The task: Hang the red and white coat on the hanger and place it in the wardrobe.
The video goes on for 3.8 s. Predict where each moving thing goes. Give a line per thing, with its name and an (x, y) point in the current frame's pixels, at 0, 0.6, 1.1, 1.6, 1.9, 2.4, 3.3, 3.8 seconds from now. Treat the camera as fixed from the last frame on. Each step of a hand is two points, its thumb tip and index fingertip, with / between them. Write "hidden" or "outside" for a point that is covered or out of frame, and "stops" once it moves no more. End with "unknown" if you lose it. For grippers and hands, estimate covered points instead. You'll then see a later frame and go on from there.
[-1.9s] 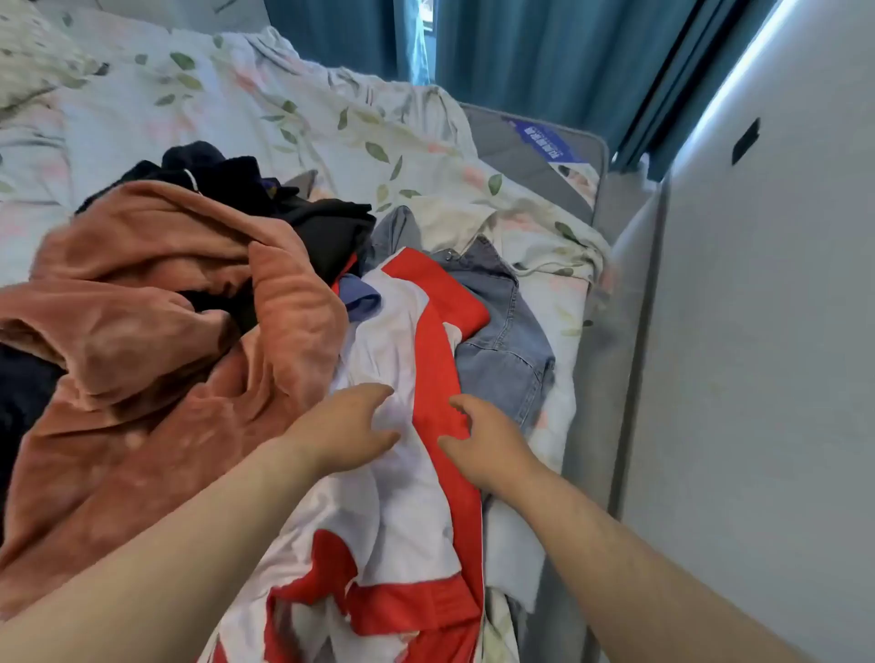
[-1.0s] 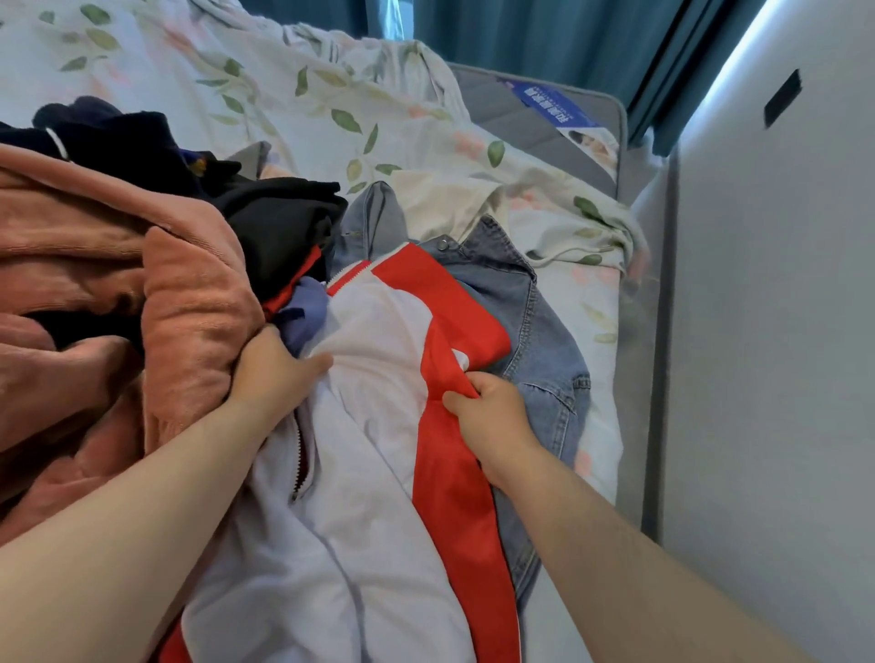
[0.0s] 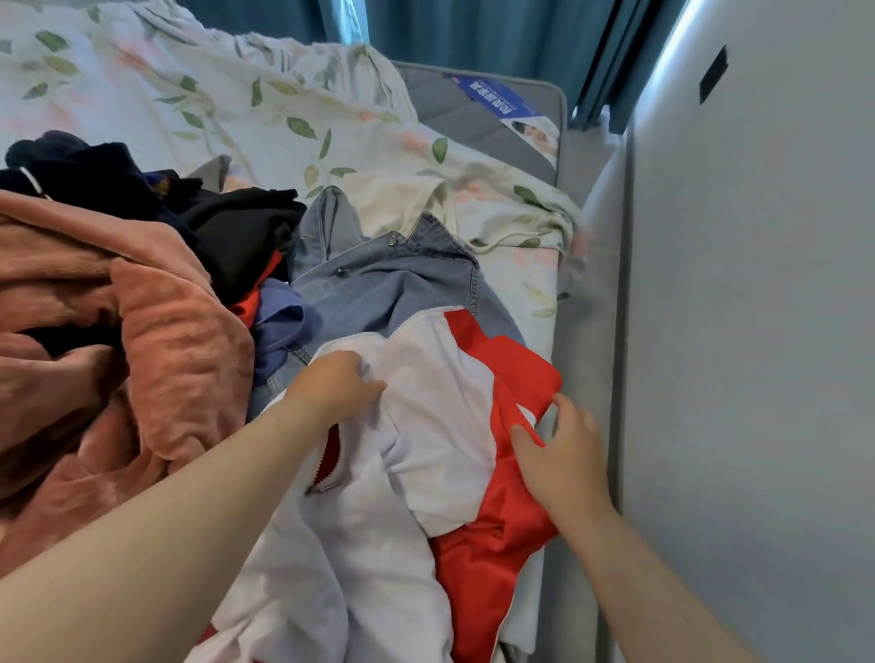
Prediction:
red and white zip coat: (410, 485) (420, 512) (413, 549) (374, 604) outside hidden hidden hidden
left hand: (382, 380)/(361, 377) (406, 431)/(411, 416) (410, 472)/(398, 484) (308, 466)/(351, 416) (59, 634)/(256, 563) unknown
right hand: (517, 427)/(545, 400) (439, 373)/(447, 398) (459, 361)/(450, 391) (475, 398)/(440, 412) (328, 538)/(317, 553) unknown

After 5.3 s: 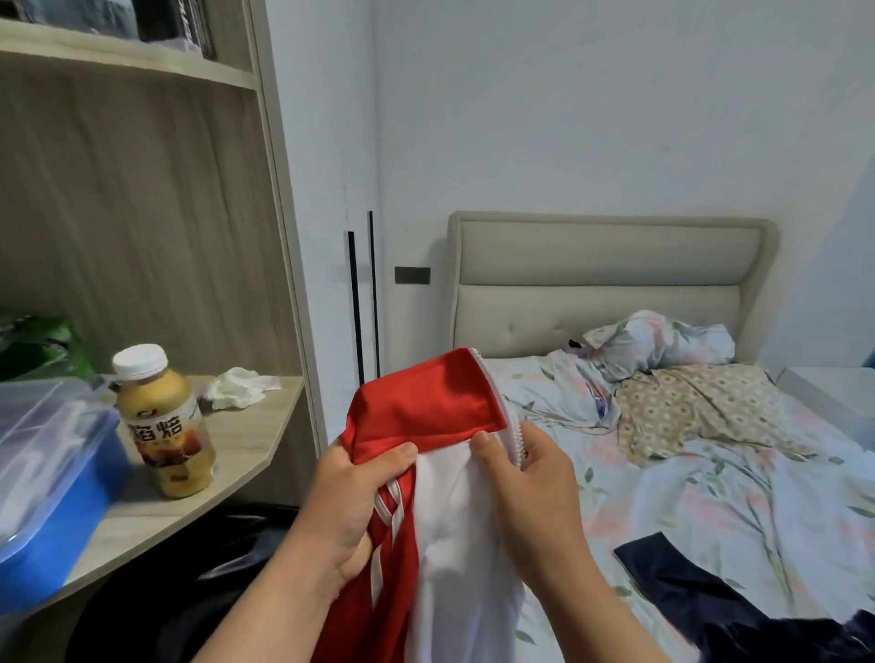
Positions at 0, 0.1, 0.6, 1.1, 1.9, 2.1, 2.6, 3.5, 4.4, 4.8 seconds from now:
red and white zip coat: (431, 526) (446, 482) (440, 383) (403, 325) (381, 278) (380, 277) (390, 273) (416, 271) (429, 267) (417, 268)
white wardrobe door with black handle: (358, 260) (358, 260) (358, 260) (358, 260) (340, 235) (338, 234) (365, 212) (414, 207) (429, 192) (429, 192)
left hand: (423, 455)/(420, 428) (437, 427)/(428, 406) (427, 349)/(412, 332) (391, 294)/(380, 291) (358, 264)/(358, 262) (358, 263)/(356, 262) (368, 252)/(364, 254) (398, 247)/(396, 244) (416, 241)/(414, 238) (400, 238)/(395, 236)
right hand: (477, 433)/(477, 455) (483, 404)/(486, 426) (462, 344)/(463, 351) (421, 289)/(414, 290) (355, 247)/(350, 246) (350, 249)/(354, 251) (386, 248)/(400, 250) (450, 238)/(451, 232) (450, 240)/(447, 241) (425, 251)/(420, 249)

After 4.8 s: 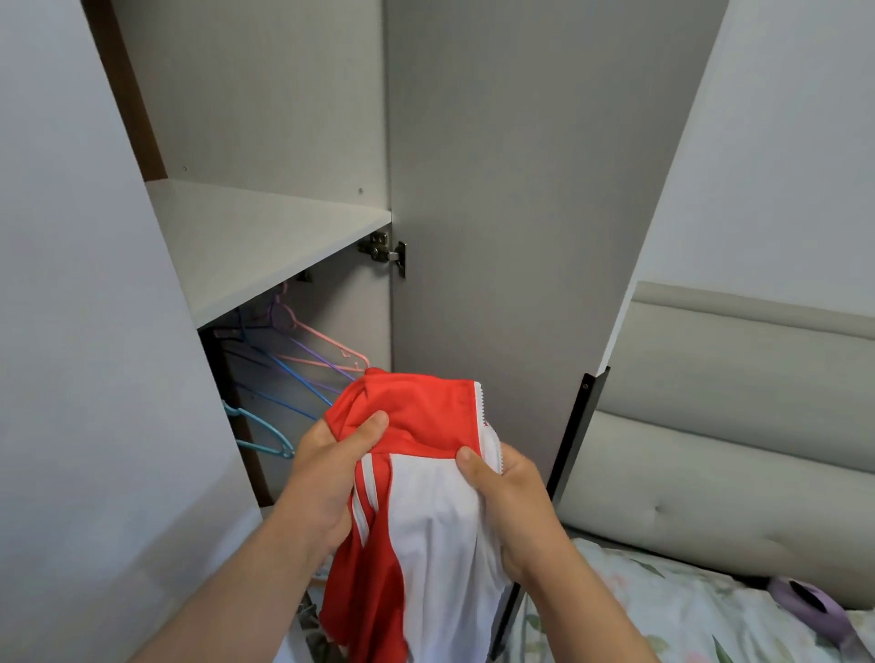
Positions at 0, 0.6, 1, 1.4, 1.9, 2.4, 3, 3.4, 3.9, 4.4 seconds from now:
red and white zip coat: (414, 519) (328, 573) (320, 573) (344, 538) (348, 530) (342, 528) (352, 508) (355, 500) (368, 505) (370, 558)
teal plastic hanger: (250, 429) (250, 429) (250, 429) (250, 429) (250, 429) (217, 398) (245, 365) (265, 348) (317, 359) (342, 411)
left hand: (387, 418)/(386, 401) (323, 474)/(334, 461) (331, 484)/(319, 459) (340, 461)/(314, 461) (320, 484)/(308, 481) (322, 489)/(306, 490) (339, 456)/(301, 472) (339, 456)/(307, 465) (381, 482)/(346, 475) (360, 545)/(365, 508)
right hand: (457, 454)/(444, 447) (377, 466)/(344, 456) (366, 469)/(362, 471) (361, 453)/(360, 467) (273, 427)/(285, 427) (269, 431)/(280, 441) (294, 395)/(304, 415) (326, 385)/(345, 403) (382, 395)/(393, 411) (423, 436)/(427, 465)

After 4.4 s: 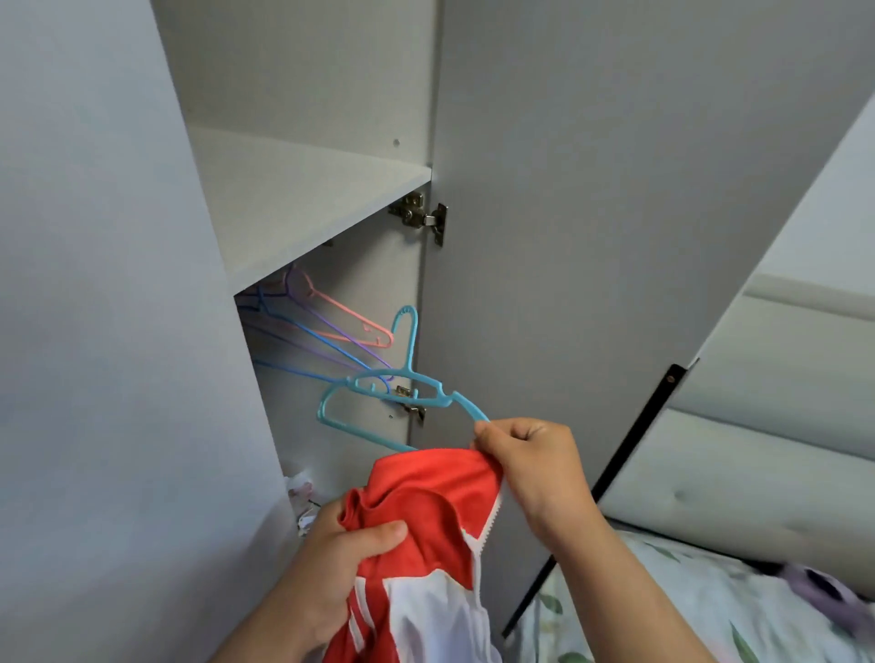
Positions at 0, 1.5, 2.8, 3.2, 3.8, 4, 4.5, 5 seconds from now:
red and white zip coat: (421, 561) outside outside hidden hidden hidden hidden hidden
teal plastic hanger: (403, 399) outside hidden hidden hidden hidden hidden hidden
left hand: (416, 550)/(409, 502) outside outside unknown
right hand: (475, 425)/(480, 458) outside outside unknown

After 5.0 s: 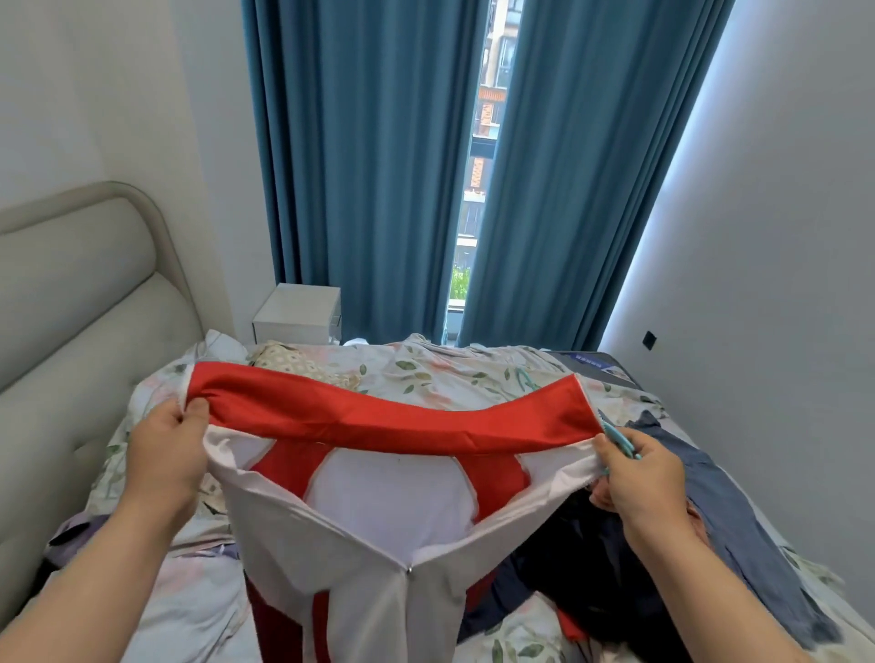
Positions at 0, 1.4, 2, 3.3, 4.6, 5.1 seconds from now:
red and white zip coat: (390, 526) (406, 543) (408, 512) (391, 541) (391, 563) (384, 579)
teal plastic hanger: (615, 437) (512, 509) (494, 434) (417, 531) (395, 554) (395, 554)
left hand: (198, 396)/(206, 426) (345, 488)/(350, 495) (365, 464)/(366, 474) (353, 480)/(363, 477) (385, 553)/(379, 540) (410, 625)/(399, 629)
right hand: (595, 437)/(591, 430) (488, 489)/(483, 494) (532, 432)/(520, 432) (470, 497)/(461, 502) (426, 537)/(421, 532) (415, 593)/(415, 590)

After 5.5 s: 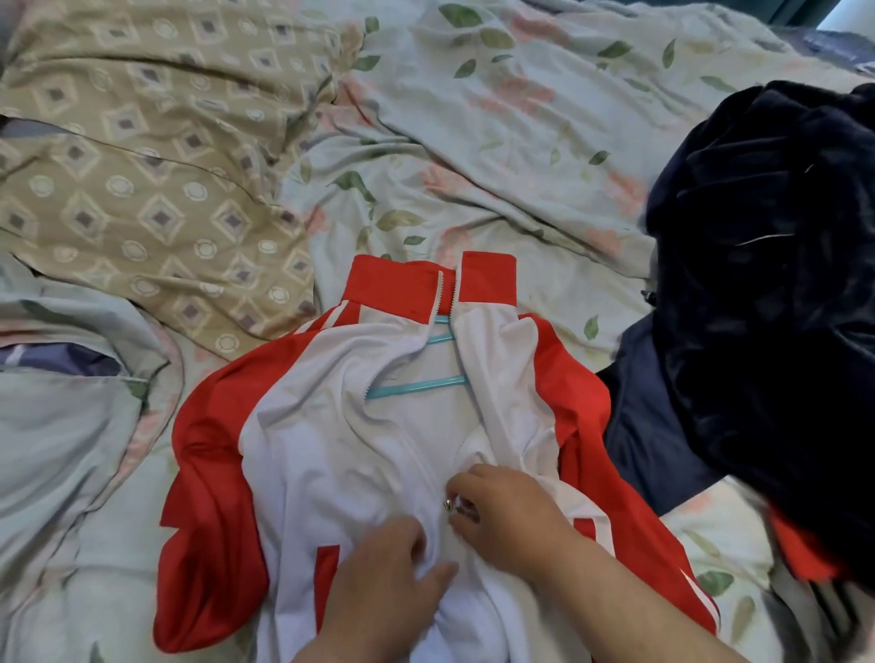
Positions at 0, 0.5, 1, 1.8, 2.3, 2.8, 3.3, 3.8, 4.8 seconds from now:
red and white zip coat: (410, 472) (410, 479) (410, 443) (407, 437) (398, 431) (405, 415) (402, 408) (399, 417) hidden
teal plastic hanger: (427, 369) (427, 369) (427, 369) (427, 369) (427, 369) (427, 369) (427, 369) (390, 300) outside
left hand: (456, 555)/(422, 551) (482, 558)/(399, 476) (482, 553)/(404, 485) (396, 372)/(376, 332) (415, 389)/(363, 343) (417, 401)/(365, 351) stops
right hand: (453, 510)/(450, 498) (469, 486)/(460, 487) (434, 301)/(422, 303) (423, 374)/(414, 378) (427, 325)/(422, 336) (409, 244)/(404, 246) (421, 268)/(424, 283) (391, 275)/(394, 302) unknown

